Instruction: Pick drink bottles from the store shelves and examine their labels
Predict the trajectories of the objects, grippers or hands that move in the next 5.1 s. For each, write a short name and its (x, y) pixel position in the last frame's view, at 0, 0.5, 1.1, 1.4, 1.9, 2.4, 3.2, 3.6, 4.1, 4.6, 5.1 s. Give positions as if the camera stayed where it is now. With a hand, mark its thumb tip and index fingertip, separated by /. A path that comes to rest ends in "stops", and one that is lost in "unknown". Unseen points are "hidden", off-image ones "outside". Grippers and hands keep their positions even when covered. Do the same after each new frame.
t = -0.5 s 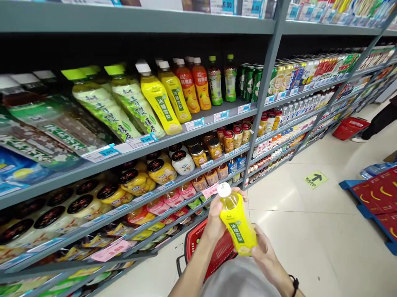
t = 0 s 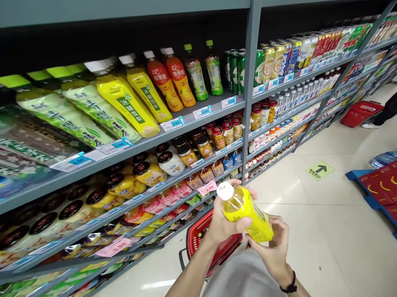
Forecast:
yellow pear drink bottle with white cap: (246, 214) (257, 207) (249, 209) (249, 202) (241, 200) (236, 201) (237, 202) (237, 202) (238, 202) (241, 203) (245, 209)
left hand: (254, 224)/(242, 182) (247, 204)/(250, 177) (242, 205)/(251, 176) (232, 172)/(237, 165) (220, 171)/(233, 171) (212, 178)/(227, 173) (215, 187)/(228, 173) (217, 190)/(221, 177) (226, 198)/(217, 179) (223, 196)/(224, 178) (226, 197)/(224, 181)
right hand: (247, 237)/(269, 223) (276, 238)/(253, 218) (258, 244)/(250, 214) (270, 233)/(253, 222) (265, 230)/(254, 212) (249, 237)/(253, 210) (261, 238)/(256, 209) (265, 224)/(251, 214) (250, 231)/(247, 207) (244, 237)/(255, 212) (260, 241)/(250, 225)

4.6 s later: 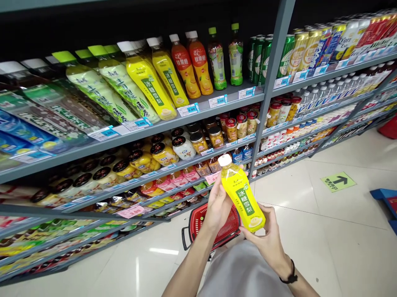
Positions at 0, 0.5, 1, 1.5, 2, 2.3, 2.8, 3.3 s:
yellow pear drink bottle with white cap: (243, 196) (245, 202) (243, 207) (236, 199) (238, 199) (237, 199) (240, 197) (240, 202)
left hand: (225, 184)/(229, 168) (227, 186)/(229, 172) (225, 187)/(231, 178) (216, 176)/(228, 171) (208, 174)/(226, 172) (206, 176)/(226, 173) (225, 191)/(226, 170) (223, 193)/(223, 175)
right hand: (240, 228)/(255, 208) (256, 236)/(249, 219) (263, 233)/(241, 234) (249, 231)/(247, 204) (252, 222)/(259, 208) (254, 223)/(260, 211) (250, 221)/(262, 201) (259, 225)/(254, 216)

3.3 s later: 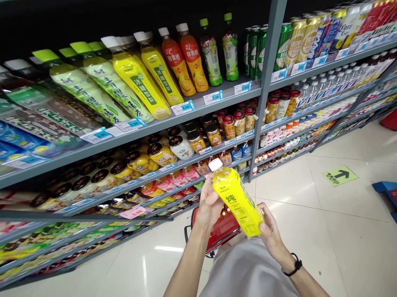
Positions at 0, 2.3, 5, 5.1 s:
yellow pear drink bottle with white cap: (161, 72) hidden (159, 65) (161, 56)
right hand: (258, 224)/(253, 214) (266, 247)/(265, 250) (160, 76)/(173, 77) (159, 76)/(176, 75)

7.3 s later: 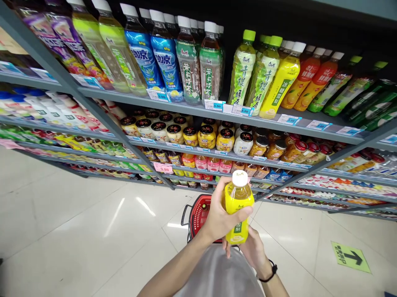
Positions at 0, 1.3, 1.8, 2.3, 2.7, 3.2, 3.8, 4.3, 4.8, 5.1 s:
yellow pear drink bottle with white cap: (238, 210) (238, 211) (238, 212) (234, 210) (232, 205) (235, 204) (229, 202) (228, 203) (230, 202) (230, 206)
left hand: (252, 209)/(239, 186) (253, 210)/(240, 186) (254, 213)/(240, 188) (235, 195)/(235, 178) (226, 185)/(232, 175) (225, 179)/(232, 174) (216, 175)/(227, 173) (221, 177)/(225, 174) (219, 178)/(225, 174) (218, 178)/(225, 176)
right hand: (246, 225)/(231, 234) (246, 226)/(228, 225) (247, 227)/(232, 235) (250, 222)/(225, 233) (248, 226)/(235, 220) (247, 234)/(248, 225) (246, 228)/(227, 228) (229, 236)/(237, 216) (235, 230)/(246, 215) (232, 237)/(246, 215)

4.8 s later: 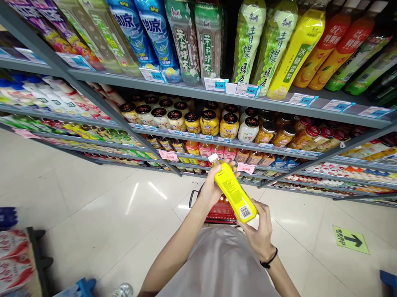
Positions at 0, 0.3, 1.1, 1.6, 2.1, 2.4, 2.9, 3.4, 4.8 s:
yellow pear drink bottle with white cap: (234, 190) (234, 193) (228, 197) (229, 197) (224, 199) (217, 199) (202, 201) (201, 199) (257, 223)
left hand: (221, 165)/(228, 161) (220, 165)/(228, 163) (213, 166)/(223, 164) (214, 169)/(223, 167) (207, 170)/(217, 169) (196, 176)/(211, 167) (184, 174)/(207, 166) (193, 177)/(207, 171) (269, 235)/(258, 200)
right hand: (239, 216)/(250, 202) (235, 222)/(249, 202) (232, 230)/(245, 204) (238, 225)/(250, 211) (235, 229)/(245, 214) (221, 235)/(236, 211) (222, 226)/(193, 225) (202, 229)/(211, 211) (263, 231)/(239, 230)

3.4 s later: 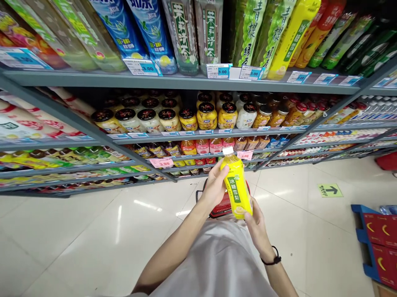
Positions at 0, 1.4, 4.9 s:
yellow pear drink bottle with white cap: (236, 185) (290, 189) hidden
left hand: (230, 165)/(233, 158) (309, 192)/(295, 167) unknown
right hand: (245, 210)/(242, 195) (292, 195)/(270, 202) (277, 57)/(282, 48)

